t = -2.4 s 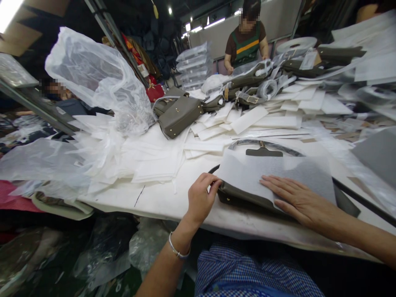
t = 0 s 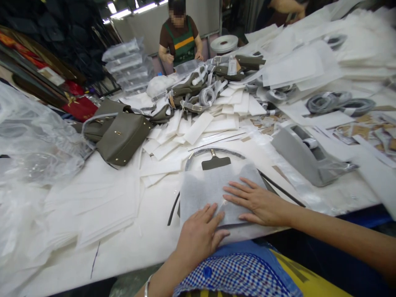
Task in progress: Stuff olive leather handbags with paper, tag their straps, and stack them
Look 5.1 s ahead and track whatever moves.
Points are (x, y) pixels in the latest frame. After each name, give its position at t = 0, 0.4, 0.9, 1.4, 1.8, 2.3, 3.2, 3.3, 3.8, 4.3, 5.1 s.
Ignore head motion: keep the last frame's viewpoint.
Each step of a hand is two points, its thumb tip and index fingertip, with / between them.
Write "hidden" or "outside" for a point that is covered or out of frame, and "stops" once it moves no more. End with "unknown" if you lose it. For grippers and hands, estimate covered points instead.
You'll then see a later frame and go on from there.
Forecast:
olive leather handbag: (221, 195) (223, 195) (223, 195) (223, 195) (223, 195) (223, 195) (223, 195) (223, 195) (224, 196) (225, 197) (226, 202)
thin white wrapping sheet: (221, 196) (221, 194) (222, 196) (223, 195) (222, 195) (222, 197) (220, 183) (219, 185) (221, 189) (221, 191) (225, 198)
left hand: (228, 233)/(224, 213) (224, 214)/(226, 198) (222, 214)/(224, 198) (220, 214)/(223, 199) (220, 216)/(222, 200) (216, 218)/(225, 207) (208, 187)/(208, 178) (211, 186)/(209, 176) (212, 187)/(207, 183) (211, 184)/(205, 185) (223, 216)/(223, 190)
right hand: (241, 219)/(224, 199) (243, 216)/(226, 195) (242, 214)/(228, 201) (243, 214)/(227, 197) (241, 214)/(225, 197) (241, 215)/(225, 197) (238, 185)/(228, 172) (234, 183)/(228, 172) (231, 180)/(234, 180) (229, 177)/(233, 179) (228, 177)/(233, 179)

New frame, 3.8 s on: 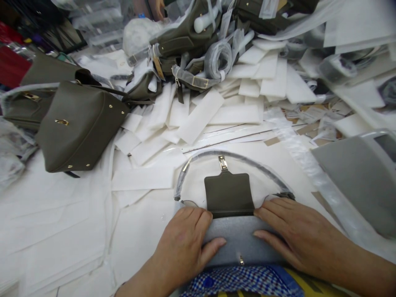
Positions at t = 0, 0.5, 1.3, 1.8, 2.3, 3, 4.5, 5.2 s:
olive leather handbag: (235, 233) (234, 230) (235, 236) (238, 234) (240, 241) (237, 237) (241, 248) (239, 248)
thin white wrapping sheet: (236, 242) (235, 238) (239, 247) (249, 260) (251, 267) (231, 266) (248, 285) (245, 287)
flat white foam strip: (143, 178) (143, 178) (143, 178) (143, 178) (143, 178) (143, 178) (143, 178) (161, 224)
left hand: (223, 237)/(212, 222) (218, 223)/(208, 219) (237, 284)/(238, 236) outside/(241, 244) outside/(241, 248) outside outside outside
right hand: (256, 229)/(257, 221) (247, 210)/(251, 211) (244, 207)/(251, 209) (237, 194)/(240, 185) (240, 232)/(222, 218) (251, 269)/(232, 266) unknown

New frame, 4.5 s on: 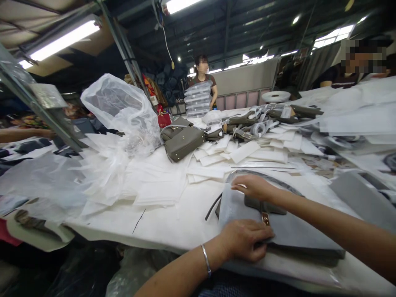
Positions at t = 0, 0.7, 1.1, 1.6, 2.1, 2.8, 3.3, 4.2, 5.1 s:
thin white wrapping sheet: (272, 223) (270, 221) (251, 215) (236, 195) (237, 199) (239, 197) (246, 201) hidden (241, 200)
flat white foam strip: (209, 172) (222, 183) (244, 207) (257, 214) (258, 222) (262, 220) (266, 221) hidden (268, 217)
white foam tube: hidden hidden hidden hidden hidden hidden hidden outside (308, 256)
left hand: (266, 247)/(276, 237) (264, 244)/(275, 235) (264, 245)/(274, 235) (264, 246)/(275, 235) (263, 247)/(272, 235) (268, 245)/(280, 237) (275, 243)/(280, 220) unknown

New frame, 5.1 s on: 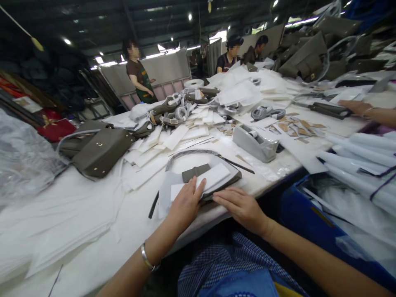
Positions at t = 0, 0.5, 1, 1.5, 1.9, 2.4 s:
olive leather handbag: (198, 183) (198, 182) (200, 182) (199, 184) (197, 180) (190, 179)
thin white wrapping sheet: (173, 181) (170, 189) (170, 188) (172, 180) (174, 178) (168, 180)
flat white foam strip: (201, 182) (202, 183) (203, 183) (201, 184) (193, 181) (184, 178)
white foam tube: (222, 195) (221, 195) (231, 188) (242, 182) (234, 172) (215, 174)
left hand: (200, 199)/(204, 180) (210, 195)/(210, 182) (212, 193)/(218, 180) (210, 196)/(218, 181) (206, 193)/(208, 177) (198, 189)/(196, 172)
right hand: (226, 201)/(212, 196) (233, 185)/(221, 180) (243, 184)/(240, 171) (234, 187)/(235, 181) (232, 176)/(229, 170) (256, 163)/(253, 165)

